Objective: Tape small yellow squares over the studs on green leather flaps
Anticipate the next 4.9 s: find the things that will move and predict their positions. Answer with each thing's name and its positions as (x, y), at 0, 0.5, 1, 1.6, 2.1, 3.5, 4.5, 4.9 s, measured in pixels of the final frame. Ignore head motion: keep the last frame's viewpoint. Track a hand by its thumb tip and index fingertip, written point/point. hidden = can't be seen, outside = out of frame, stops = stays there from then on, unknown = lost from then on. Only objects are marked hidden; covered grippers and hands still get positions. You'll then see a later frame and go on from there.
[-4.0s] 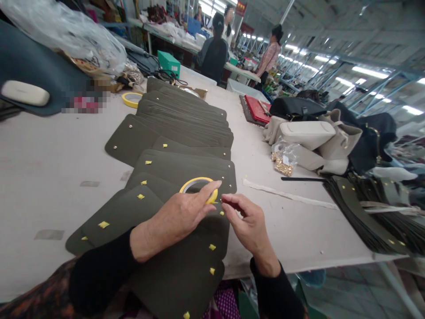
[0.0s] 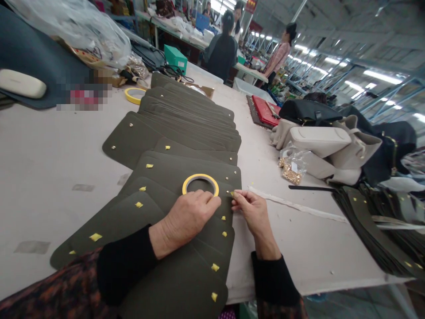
yellow tape roll: (201, 187) (200, 190) (195, 189) (194, 187) (203, 198) (205, 178) (196, 185) (197, 185)
left hand: (213, 207)/(213, 209) (210, 209)/(210, 212) (206, 206)/(207, 209) (207, 204)/(208, 207) (216, 214)/(229, 193) (217, 195)/(217, 196) (208, 203)/(208, 203) (209, 204)/(209, 203)
right hand: (235, 193)/(233, 194) (228, 191)/(226, 193) (230, 195)/(225, 195) (230, 211)/(224, 216) (234, 214)/(230, 205) (237, 199)/(236, 199) (224, 214)/(222, 218) (231, 215)/(227, 215)

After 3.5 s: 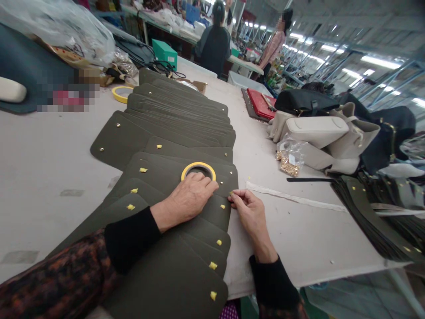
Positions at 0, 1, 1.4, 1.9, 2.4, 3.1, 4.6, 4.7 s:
yellow tape roll: (199, 175) (189, 182) (190, 182) (192, 180) (196, 187) (195, 186) (191, 189) (190, 188)
left hand: (211, 192)/(212, 192) (202, 201)/(203, 200) (203, 201)/(204, 200) (204, 199)/(208, 199) (209, 206)/(219, 186) (210, 201)/(210, 205) (200, 206)/(202, 209) (202, 206)/(204, 207)
right hand: (232, 194)/(231, 194) (220, 210)/(218, 214) (226, 211)/(223, 211) (222, 209)/(219, 216) (225, 205)/(219, 196) (220, 201)/(217, 200) (222, 189)/(218, 193) (222, 190)/(218, 194)

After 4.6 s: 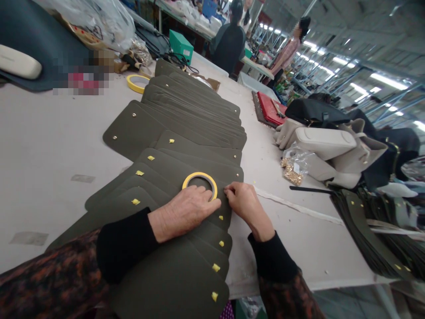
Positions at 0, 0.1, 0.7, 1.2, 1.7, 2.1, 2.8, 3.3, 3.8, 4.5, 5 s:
yellow tape roll: (200, 187) (200, 187) (206, 189) (209, 190) (207, 186) (203, 183) (202, 183) (205, 179) (213, 189) (210, 188) (207, 180)
left hand: (208, 206)/(209, 208) (211, 206)/(212, 207) (221, 207)/(231, 188) (219, 208)/(220, 209) (217, 205)/(215, 208) (211, 203)/(211, 205) (211, 203)/(210, 205) (216, 197)/(214, 197) (224, 207)/(229, 204) (221, 205)/(222, 208) (216, 200)/(216, 203)
right hand: (229, 190)/(224, 194) (229, 191)/(225, 195) (230, 209)/(225, 201) (232, 213)/(225, 213) (241, 207)/(239, 210) (235, 214)/(232, 218) (235, 214)/(231, 216) (236, 218)/(231, 219) (239, 212)/(232, 210) (235, 212)/(228, 213) (239, 196)/(238, 199)

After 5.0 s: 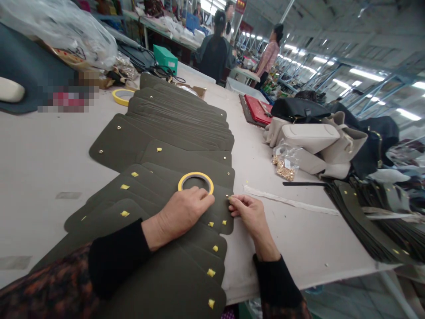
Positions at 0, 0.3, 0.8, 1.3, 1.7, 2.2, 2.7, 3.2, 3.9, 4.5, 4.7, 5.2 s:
yellow tape roll: (196, 185) (195, 186) (195, 190) (194, 187) (198, 192) (199, 191) (197, 187) (195, 188) (195, 188) (198, 189) (199, 188) (206, 184)
left hand: (207, 203)/(207, 207) (205, 205)/(205, 208) (203, 208)/(203, 212) (208, 203)/(209, 206) (209, 206)/(223, 189) (209, 207)/(214, 207) (209, 205)/(208, 208) (204, 207)/(205, 210) (203, 205)/(204, 208) (209, 204)/(220, 185) (209, 205)/(219, 190) (220, 201)/(218, 206)
right hand: (230, 198)/(230, 200) (227, 195)/(226, 200) (233, 200)/(230, 200) (227, 208)/(224, 213) (224, 207)/(218, 201) (222, 210)/(215, 212) (230, 195)/(229, 197) (227, 195)/(223, 198) (227, 195)/(223, 199) (221, 205)/(215, 200) (219, 206)/(212, 207) (228, 195)/(227, 198)

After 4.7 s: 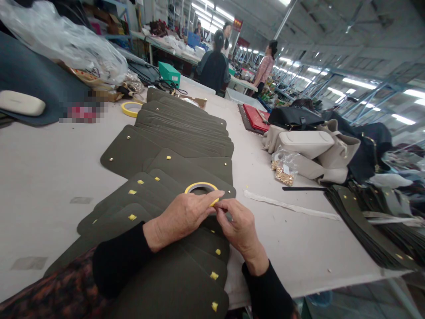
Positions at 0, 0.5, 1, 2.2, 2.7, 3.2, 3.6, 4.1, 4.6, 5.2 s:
yellow tape roll: (202, 192) (209, 188) (206, 185) (203, 184) (208, 183) (204, 180) stops
left hand: (212, 208)/(221, 193) (222, 203)/(221, 209) (215, 202)/(214, 204) (212, 199)/(214, 201) (219, 198)/(229, 183) (218, 191)/(216, 196) (217, 193)/(216, 195) (214, 195)/(214, 198) stops
right hand: (221, 208)/(215, 210) (230, 198)/(228, 202) (230, 190)/(229, 195) (228, 198)/(227, 203) (227, 198)/(221, 196) (227, 195)/(223, 195) (231, 184)/(230, 188) (227, 184)/(224, 186) (230, 184)/(227, 184) (229, 197)/(226, 201)

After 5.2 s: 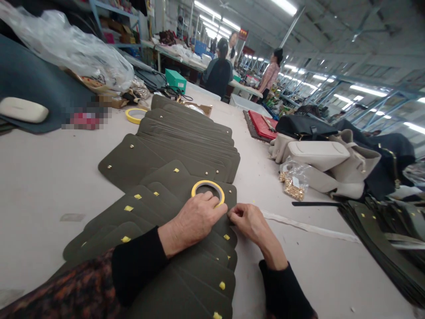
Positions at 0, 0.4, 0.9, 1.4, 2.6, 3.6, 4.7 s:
yellow tape roll: (208, 194) (209, 195) (203, 195) (205, 190) (202, 190) (20, 195) outside
stack of green leather flaps: (163, 252) (163, 252) (163, 252) (163, 252) (163, 252) (158, 263) (132, 312)
left hand: (217, 213)/(218, 216) (219, 211)/(231, 196) (218, 209)/(218, 212) (215, 208)/(215, 209) (212, 207)/(215, 211) (51, 205)/(78, 185) outside
right hand: (234, 215)/(230, 219) (232, 212)/(226, 206) (229, 213)/(224, 214) (234, 192)/(232, 195) (229, 193)/(224, 196) (226, 180)/(222, 186) outside/(130, 291)

